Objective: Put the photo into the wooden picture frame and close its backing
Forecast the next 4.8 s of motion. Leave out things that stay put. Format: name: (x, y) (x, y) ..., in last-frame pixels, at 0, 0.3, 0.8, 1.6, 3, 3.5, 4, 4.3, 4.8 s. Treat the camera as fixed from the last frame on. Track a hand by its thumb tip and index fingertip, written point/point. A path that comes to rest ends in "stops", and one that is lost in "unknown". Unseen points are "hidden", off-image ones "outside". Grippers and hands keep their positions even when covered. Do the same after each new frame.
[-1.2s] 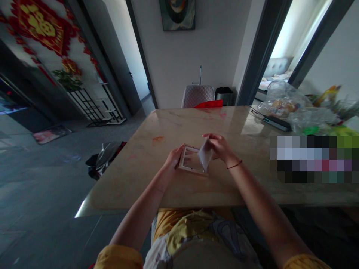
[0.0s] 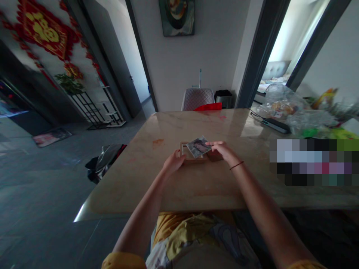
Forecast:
photo: (199, 146) (198, 147) (195, 139) (192, 141) (194, 149) stops
left hand: (185, 155)/(180, 151) (181, 157)/(178, 156) (183, 148)/(182, 153) (184, 148)/(185, 152) unknown
right hand: (212, 151)/(205, 145) (208, 147)/(206, 144) (205, 145)/(204, 138) (202, 143)/(203, 143) (203, 145)/(201, 141) (202, 147)/(201, 142) (201, 145)/(201, 142) (201, 147)/(201, 144) (203, 147)/(198, 147)

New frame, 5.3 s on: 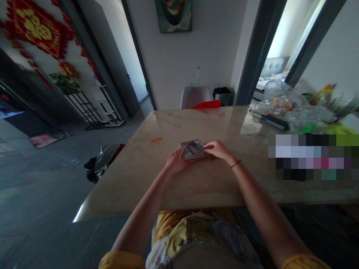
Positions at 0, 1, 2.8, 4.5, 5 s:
brown backing board: (216, 155) (213, 149) (198, 147) (194, 149) (195, 151)
left hand: (193, 160)/(186, 147) (182, 154)/(180, 148) unknown
right hand: (205, 151)/(203, 149) (212, 146)/(219, 144) (204, 139)/(205, 135) (201, 145)/(201, 141) (203, 147)/(200, 146)

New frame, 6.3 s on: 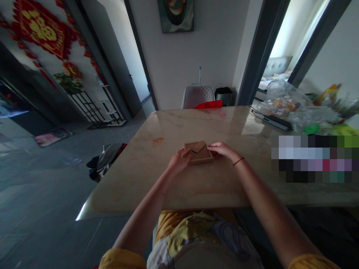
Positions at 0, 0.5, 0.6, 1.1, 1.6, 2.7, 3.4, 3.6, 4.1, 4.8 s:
wooden picture frame: (198, 153) (198, 153) (198, 153) (198, 152) (198, 153) (193, 144) (196, 149) stops
brown backing board: (197, 151) (198, 151) (198, 151) (198, 150) (198, 151) (193, 144) (196, 147) stops
left hand: (190, 155)/(190, 149) (190, 155)/(190, 149) (190, 156)/(190, 149) (190, 156)/(191, 149) (185, 153)/(186, 155) (185, 151)/(185, 143) (186, 150)/(187, 152) (184, 149)/(185, 149) (177, 145)/(175, 136) (181, 144)/(181, 156)
right hand: (206, 149)/(207, 151) (205, 150)/(206, 148) (204, 150)/(206, 148) (204, 150)/(205, 148) (208, 146)/(209, 151) (203, 146)/(202, 141) (202, 148)/(208, 152) (205, 144)/(207, 144) (204, 143)/(201, 133) (205, 141)/(208, 150)

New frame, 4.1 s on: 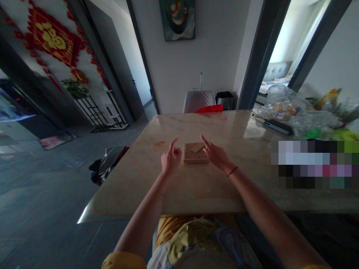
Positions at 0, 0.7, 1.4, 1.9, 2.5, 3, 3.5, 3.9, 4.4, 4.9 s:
wooden picture frame: (196, 153) (196, 153) (196, 153) (196, 152) (196, 151) (199, 148) (199, 153) (199, 153) (201, 167) (196, 155)
photo: hidden hidden hidden hidden hidden hidden (198, 153) (199, 153) (201, 166) (196, 154)
left hand: (178, 149)/(176, 139) (182, 148)/(182, 159) (184, 150)/(186, 153) (193, 164)/(185, 155) (186, 160)/(185, 152) (187, 153)/(186, 150) (191, 157)/(188, 155) (192, 159)/(189, 155) (192, 153)/(194, 155) (187, 153)/(185, 153)
right hand: (205, 147)/(202, 137) (206, 145)/(209, 154) (208, 142)/(210, 146) (198, 155)/(204, 149) (208, 155)/(203, 146) (205, 149)/(205, 146) (204, 148)/(207, 146) (204, 147)/(207, 145) (200, 153)/(197, 151) (206, 144)/(207, 142)

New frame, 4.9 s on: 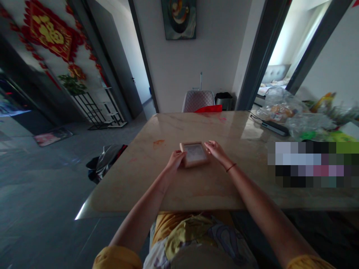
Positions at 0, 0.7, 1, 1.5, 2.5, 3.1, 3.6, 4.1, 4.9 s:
wooden picture frame: (195, 154) (194, 145) (200, 147) (198, 148) (196, 151) stops
photo: (195, 153) (194, 145) (200, 147) (198, 148) (196, 149) stops
left hand: (186, 152)/(184, 151) (186, 147)/(188, 149) (190, 149)/(192, 154) (188, 152)/(190, 155) (186, 152)/(186, 156) (185, 151)/(186, 154) (176, 140)/(171, 150) (170, 139)/(174, 154) (186, 153)/(184, 156)
right hand: (204, 143)/(205, 141) (205, 145)/(205, 142) (209, 141)/(208, 139) (207, 146)/(205, 137) (203, 147)/(204, 147) (203, 147)/(203, 151) (215, 133)/(218, 148) (216, 136)/(218, 150) (203, 148)/(205, 155)

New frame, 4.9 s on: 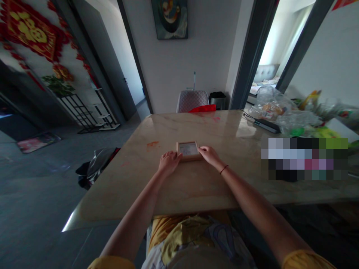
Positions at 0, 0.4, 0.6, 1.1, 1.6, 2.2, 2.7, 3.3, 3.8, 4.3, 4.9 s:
wooden picture frame: (188, 151) (187, 151) (187, 148) (186, 143) (186, 143) (187, 143) (187, 143) (188, 148) (191, 146) (194, 150) (188, 148)
photo: (188, 149) (187, 149) (187, 147) (187, 142) (186, 143) (187, 143) (186, 142) hidden hidden hidden hidden
left hand: (181, 154)/(179, 158) (185, 160)/(179, 160) (184, 158)/(179, 153) (182, 156)/(176, 142) (179, 153)/(175, 146) (180, 153)/(177, 146) (189, 158)/(174, 141) (186, 156)/(189, 148) (178, 147)/(195, 153) (185, 151)/(187, 152) (181, 150)/(182, 151)
right hand: (198, 149)/(200, 155) (195, 152)/(195, 153) (197, 151)/(195, 151) (198, 147)/(200, 144) (196, 148)/(198, 142) (198, 146)/(197, 145) (194, 148)/(197, 147) (199, 142)/(195, 142) stops

